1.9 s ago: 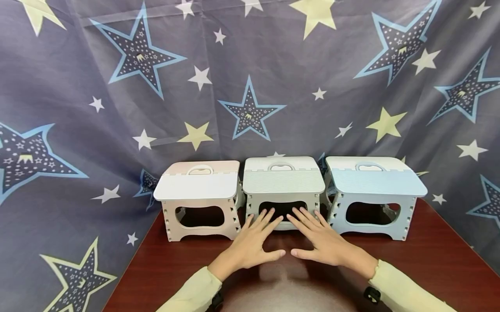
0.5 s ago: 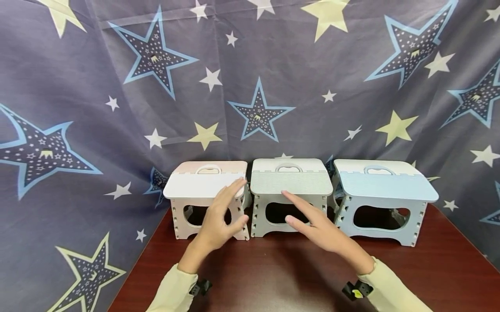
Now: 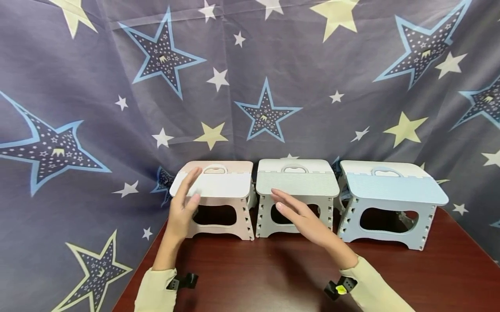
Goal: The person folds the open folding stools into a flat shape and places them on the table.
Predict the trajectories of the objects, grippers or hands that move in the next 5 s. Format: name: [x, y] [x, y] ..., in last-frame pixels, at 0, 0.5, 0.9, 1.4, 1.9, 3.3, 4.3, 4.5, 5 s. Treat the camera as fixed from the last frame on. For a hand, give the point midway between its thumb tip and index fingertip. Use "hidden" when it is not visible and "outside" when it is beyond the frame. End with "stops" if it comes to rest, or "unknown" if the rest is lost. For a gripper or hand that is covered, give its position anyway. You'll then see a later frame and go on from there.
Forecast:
pink folding stool: [215, 197] [215, 197] [215, 197] [215, 197] [214, 196] [209, 206] stops
left hand: [193, 181] [147, 182] [153, 191] [168, 198] [171, 198] [170, 208] stops
right hand: [268, 196] [254, 201] [246, 200] [243, 201] [243, 201] [239, 213] stops

